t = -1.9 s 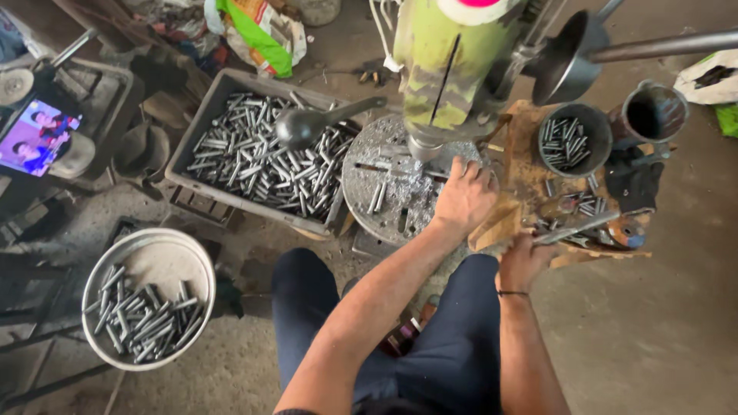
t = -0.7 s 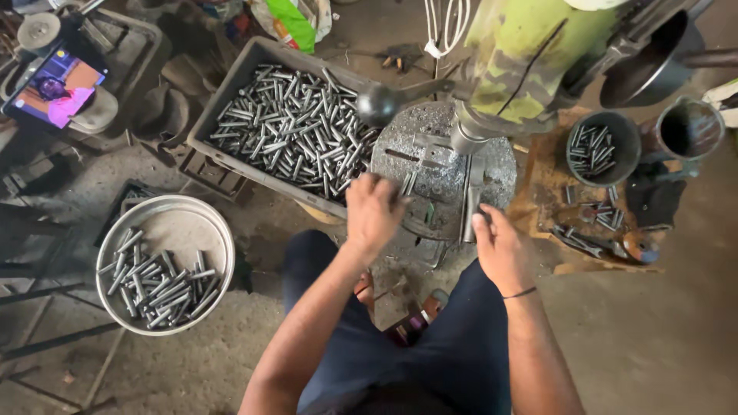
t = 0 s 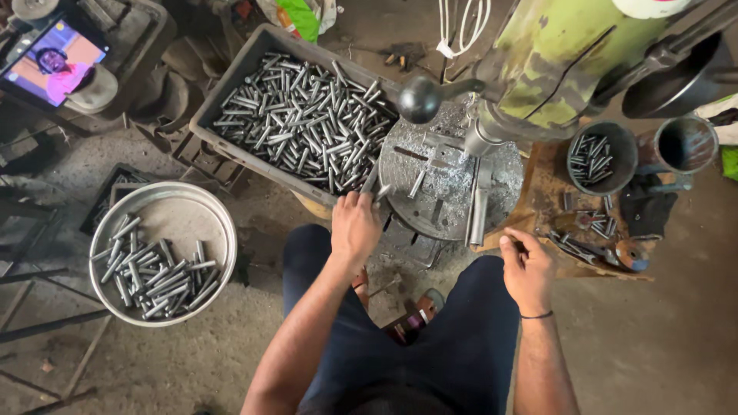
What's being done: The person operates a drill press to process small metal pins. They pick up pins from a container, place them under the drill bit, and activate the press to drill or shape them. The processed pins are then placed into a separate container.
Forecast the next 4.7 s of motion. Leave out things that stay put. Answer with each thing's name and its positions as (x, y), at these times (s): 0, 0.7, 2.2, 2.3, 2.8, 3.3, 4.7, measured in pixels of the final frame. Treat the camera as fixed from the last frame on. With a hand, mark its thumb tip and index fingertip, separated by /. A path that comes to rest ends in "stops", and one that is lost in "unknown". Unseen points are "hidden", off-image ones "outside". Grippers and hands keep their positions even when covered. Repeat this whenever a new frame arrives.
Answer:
drill press feed handle: (722, 75) (722, 75) (674, 166) (667, 168) (658, 168) (654, 169) (634, 176)
left hand: (376, 200)/(370, 194) (407, 160)/(410, 153) (450, 188)/(446, 153) (449, 188)/(445, 154) (448, 189)/(443, 157) (446, 189)/(441, 157) (444, 192)/(437, 161)
right hand: (504, 239)/(508, 232) (519, 246)/(520, 240) (646, 224)/(637, 238) (639, 226)/(630, 236) (629, 230)/(623, 237) (623, 224)/(617, 237) (607, 220)/(602, 226)

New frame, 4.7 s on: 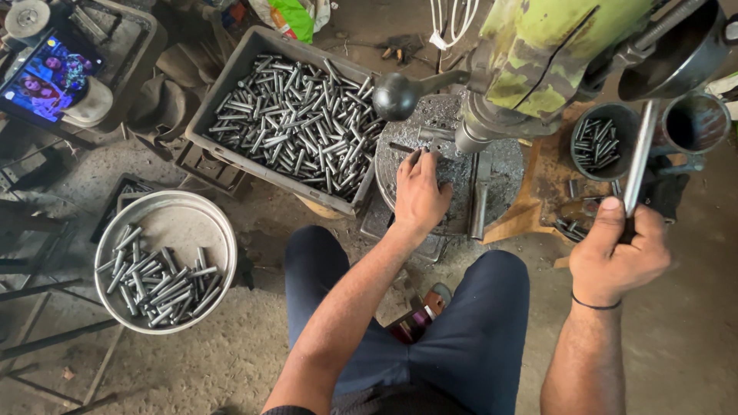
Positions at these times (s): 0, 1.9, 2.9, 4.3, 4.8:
small steel pin: hidden (180, 229) (199, 236) (387, 185) (403, 171)
left hand: (445, 186)/(436, 155) (185, 233)/(180, 224) (202, 246)/(195, 243) (393, 196)/(392, 177) (401, 203)/(403, 185)
right hand: (612, 207)/(608, 213) (596, 203)/(595, 213) (600, 199)/(599, 206) (596, 191)/(600, 207) (601, 191)/(605, 198)

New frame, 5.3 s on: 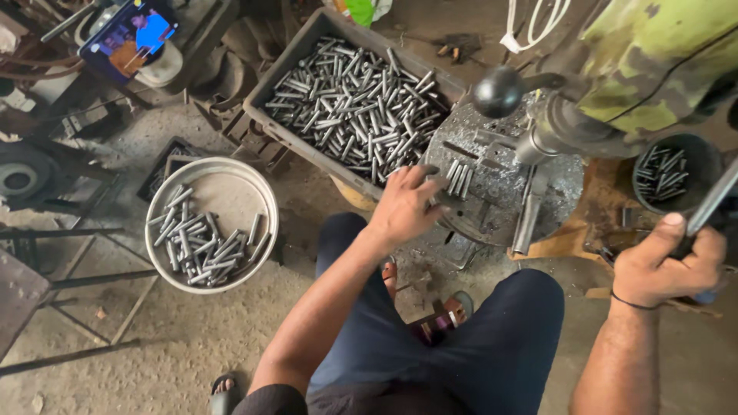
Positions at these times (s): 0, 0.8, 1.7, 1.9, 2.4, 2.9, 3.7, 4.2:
drill press feed handle: (715, 198) (705, 203) (703, 177) (701, 177) (698, 178) (696, 178) outside outside
flat-ended steel bar tool: (530, 213) (530, 213) (530, 213) (530, 213) (530, 213) (530, 213) (530, 213) (568, 218)
small steel pin: hidden (254, 204) (411, 170) (416, 180) hidden hidden hidden hidden
left hand: (443, 211)/(445, 183) (261, 199)/(257, 190) (423, 173)/(418, 161) (429, 176)/(426, 169) (462, 161)/(471, 113) (456, 173)/(465, 137) (490, 255)/(513, 239) (522, 272)/(553, 272)
right hand: (671, 224)/(672, 234) (671, 225)/(680, 227) (651, 208)/(652, 219) (648, 204)/(648, 221) (647, 202)/(651, 217) (645, 198)/(649, 210) (643, 264)/(618, 267) (565, 266)/(556, 249)

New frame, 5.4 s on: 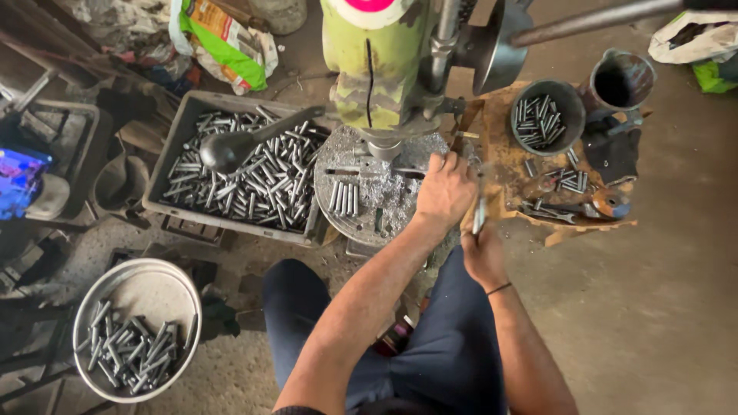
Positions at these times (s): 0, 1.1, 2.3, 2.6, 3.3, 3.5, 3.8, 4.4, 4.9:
drill press feed handle: (600, 18) (600, 18) (600, 18) (600, 18) (600, 18) (608, 78) (540, 143) (536, 143) (532, 147)
flat-ended steel bar tool: (479, 207) (447, 193) (420, 201) stops
thin steel lever rod: (411, 172) (413, 188) (412, 202) stops
small steel pin: (334, 196) (334, 196) (355, 170) (377, 158) hidden hidden hidden hidden hidden
left hand: (463, 183)/(461, 174) (425, 250)/(437, 229) (354, 173)/(359, 167) (378, 188)/(374, 142) (412, 199)/(389, 143) (409, 200)/(401, 170) (410, 199)/(399, 178) (407, 199)/(393, 181) (414, 199)/(396, 152)
right hand: (483, 224)/(484, 221) (457, 220)/(466, 199) (470, 241)/(476, 232) (476, 235)/(480, 228) (659, 200)/(661, 203) (662, 194)/(675, 198) (573, 190)/(582, 208) (558, 193)/(563, 199) (549, 192)/(555, 195)

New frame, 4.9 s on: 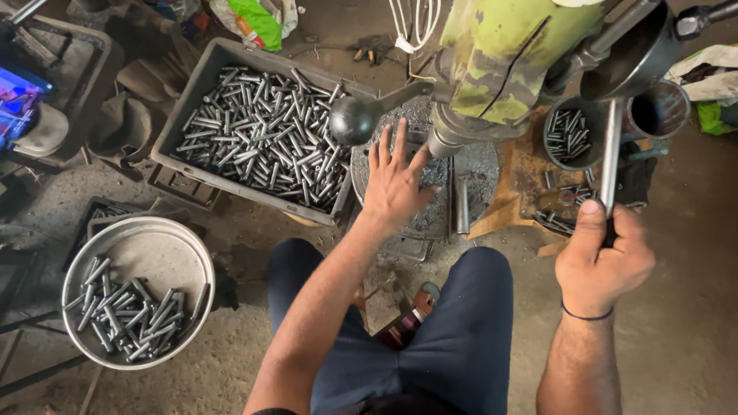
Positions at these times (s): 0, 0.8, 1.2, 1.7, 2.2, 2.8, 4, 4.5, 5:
drill press feed handle: (610, 159) (605, 157) (604, 157) (599, 155) stops
left hand: (434, 191)/(426, 140) (471, 195)/(436, 153) (481, 175)/(436, 152) (407, 153)/(385, 148) (415, 182)/(421, 144) (439, 202)/(437, 163) (372, 149)/(353, 110) (399, 167)/(380, 132) (422, 196)/(403, 148)
right hand: (590, 206)/(591, 210) (580, 202)/(580, 202) (578, 204)/(576, 207) (574, 199)/(576, 219) (570, 197)/(573, 216) (568, 197)/(567, 207) (565, 195)/(569, 210) (565, 191)/(571, 206) (564, 189)/(573, 200)

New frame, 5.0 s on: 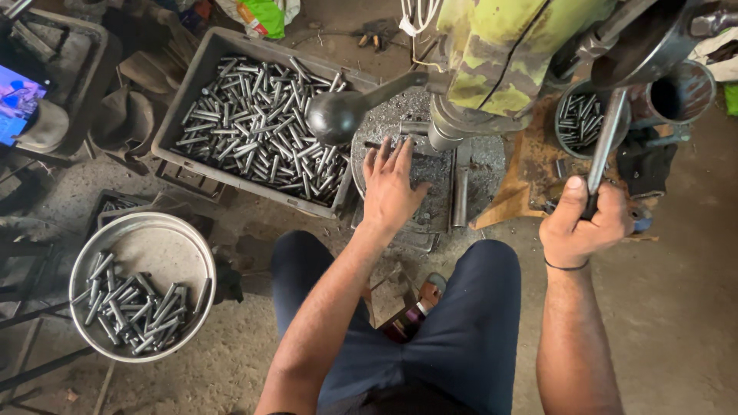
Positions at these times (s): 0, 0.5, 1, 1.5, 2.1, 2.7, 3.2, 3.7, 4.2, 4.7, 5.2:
drill press feed handle: (607, 143) (602, 140) (599, 138) (593, 140) (592, 140) (588, 133) (719, 28) stops
flat-ended steel bar tool: (461, 189) (461, 189) (461, 189) (461, 189) (461, 189) (461, 189) (461, 189) (481, 193) (547, 213) (536, 194) (561, 220)
thin steel lever rod: (451, 190) (451, 190) (451, 190) (451, 190) (451, 190) (451, 190) (451, 190) (460, 173) (457, 172) (448, 155) (445, 153)
left hand: (427, 187)/(407, 137) (425, 188)/(408, 139) (423, 186)/(408, 140) (422, 188)/(406, 142) (422, 189)/(409, 145) (422, 188)/(409, 145) (425, 218)/(427, 182) (462, 248)/(482, 237) (495, 231)/(516, 218) (509, 180)/(511, 168) (515, 183)/(502, 172)
right hand: (575, 179)/(584, 191) (573, 177)/(580, 190) (569, 174)/(577, 186) (565, 172)/(571, 189) (563, 171)/(570, 185) (562, 158)/(567, 169) (558, 230)/(545, 239) (504, 226)/(495, 211) (521, 246)/(520, 230) (527, 224)/(533, 218) (525, 218)/(532, 213)

